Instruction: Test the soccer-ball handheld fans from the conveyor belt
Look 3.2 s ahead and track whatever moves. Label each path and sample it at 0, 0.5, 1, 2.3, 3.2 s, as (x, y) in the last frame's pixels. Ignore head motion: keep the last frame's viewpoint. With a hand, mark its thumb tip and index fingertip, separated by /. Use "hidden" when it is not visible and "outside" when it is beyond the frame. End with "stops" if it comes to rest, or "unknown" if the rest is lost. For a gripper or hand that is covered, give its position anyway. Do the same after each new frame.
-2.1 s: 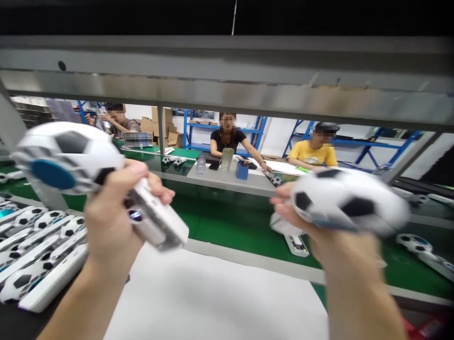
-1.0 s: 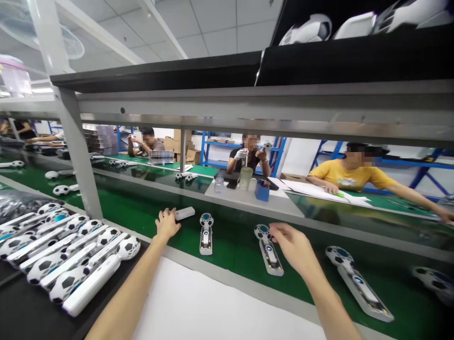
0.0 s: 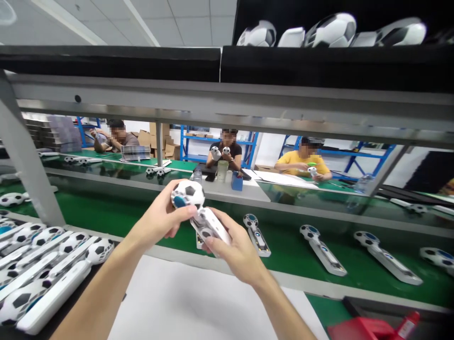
soccer-ball handheld fan: (199, 213) (204, 223) (206, 222) (204, 221) (205, 232)
left hand: (198, 200)/(193, 189) (201, 199)/(196, 180) (221, 219)/(222, 210) (207, 203)/(219, 207) (209, 205)/(212, 226)
right hand: (206, 237)/(201, 211) (209, 243)/(212, 202) (210, 242)/(212, 199) (211, 247)/(216, 198) (234, 218)/(208, 247)

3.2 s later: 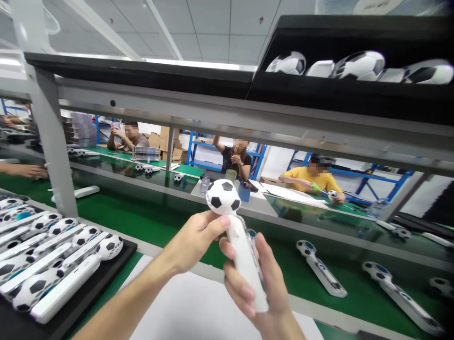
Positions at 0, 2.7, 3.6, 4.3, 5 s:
soccer-ball handheld fan: (236, 242) hidden (262, 227) (253, 222) (245, 238)
left hand: (230, 215)/(230, 235) (277, 302)/(271, 253) (258, 260)/(253, 225) (246, 241)/(242, 213) (234, 230)/(257, 266)

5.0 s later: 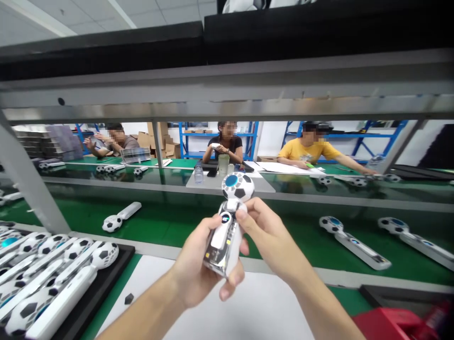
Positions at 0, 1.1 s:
soccer-ball handheld fan: (228, 223) (239, 232)
left hand: (219, 215)/(243, 250) (236, 252)/(256, 220)
right hand: (235, 206)/(237, 218) (251, 210)/(247, 222)

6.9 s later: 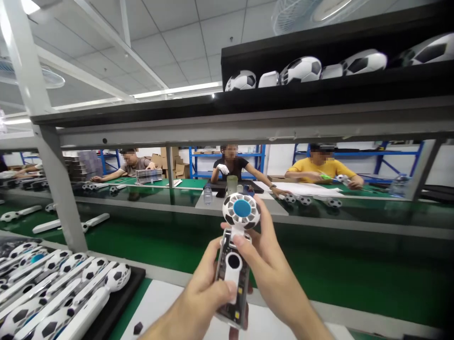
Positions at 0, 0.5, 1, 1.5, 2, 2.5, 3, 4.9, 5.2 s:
soccer-ball handheld fan: (236, 259) (234, 257) (235, 260) (232, 264) (236, 268) (232, 265) (232, 267) (196, 262) (208, 256)
left hand: (236, 275)/(238, 245) (252, 292)/(239, 243) (246, 283)/(238, 246) (243, 289)/(237, 243) (251, 303)/(238, 245) (245, 288)/(234, 243) (244, 296)/(232, 243) (207, 255)/(204, 256) (207, 268)/(212, 257)
right hand: (239, 227)/(254, 197) (236, 230)/(251, 197) (232, 233)/(249, 198) (233, 234)/(247, 200) (232, 232)/(245, 200) (231, 230)/(242, 200) (235, 234)/(246, 201) (230, 243)/(217, 238) (206, 272)/(204, 241)

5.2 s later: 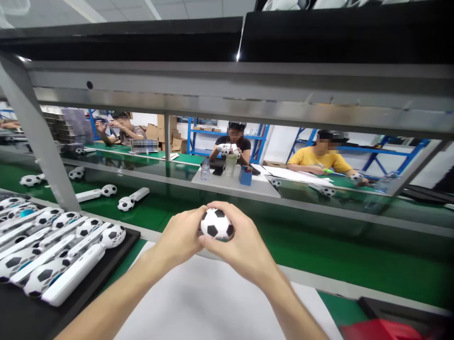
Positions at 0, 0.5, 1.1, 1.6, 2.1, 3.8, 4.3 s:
soccer-ball handheld fan: (216, 225) (238, 226) (234, 220) (336, 242) stops
soccer-ball handheld fan: (133, 199) (133, 199) (141, 201) (150, 202) (159, 206) hidden hidden
soccer-ball handheld fan: (97, 193) (97, 193) (97, 193) (97, 193) (97, 193) (140, 202) (173, 199)
left hand: (205, 236)/(211, 226) (171, 209)/(167, 206) (160, 213)/(155, 204) (159, 212)/(154, 203) (172, 207)/(168, 204) (136, 204)/(133, 204) (176, 194)/(173, 200)
right hand: (206, 240)/(206, 211) (242, 213)/(243, 199) (237, 235)/(234, 225) (239, 214)/(237, 207) (234, 213)/(232, 207) (292, 201)/(266, 189) (322, 200)/(293, 182)

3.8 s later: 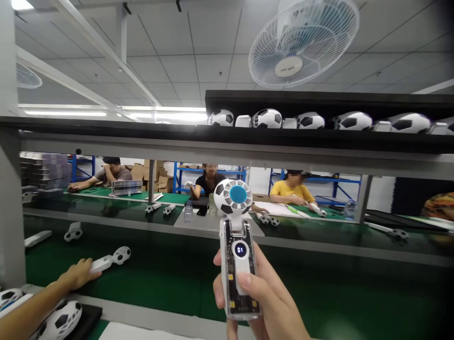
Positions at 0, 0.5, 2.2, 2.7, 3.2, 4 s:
soccer-ball handheld fan: (237, 248) (280, 253) hidden (226, 263) (224, 277) (194, 305)
soccer-ball handheld fan: (108, 261) (147, 253) (163, 264) (141, 265) (140, 263) (147, 280)
left hand: (102, 266)/(99, 266) (151, 248)/(147, 256) (164, 252)/(169, 257) (164, 254)/(156, 255) (160, 257)/(153, 257) (171, 253)/(164, 262)
right hand: (233, 262)/(223, 245) (251, 261)/(241, 239) unknown

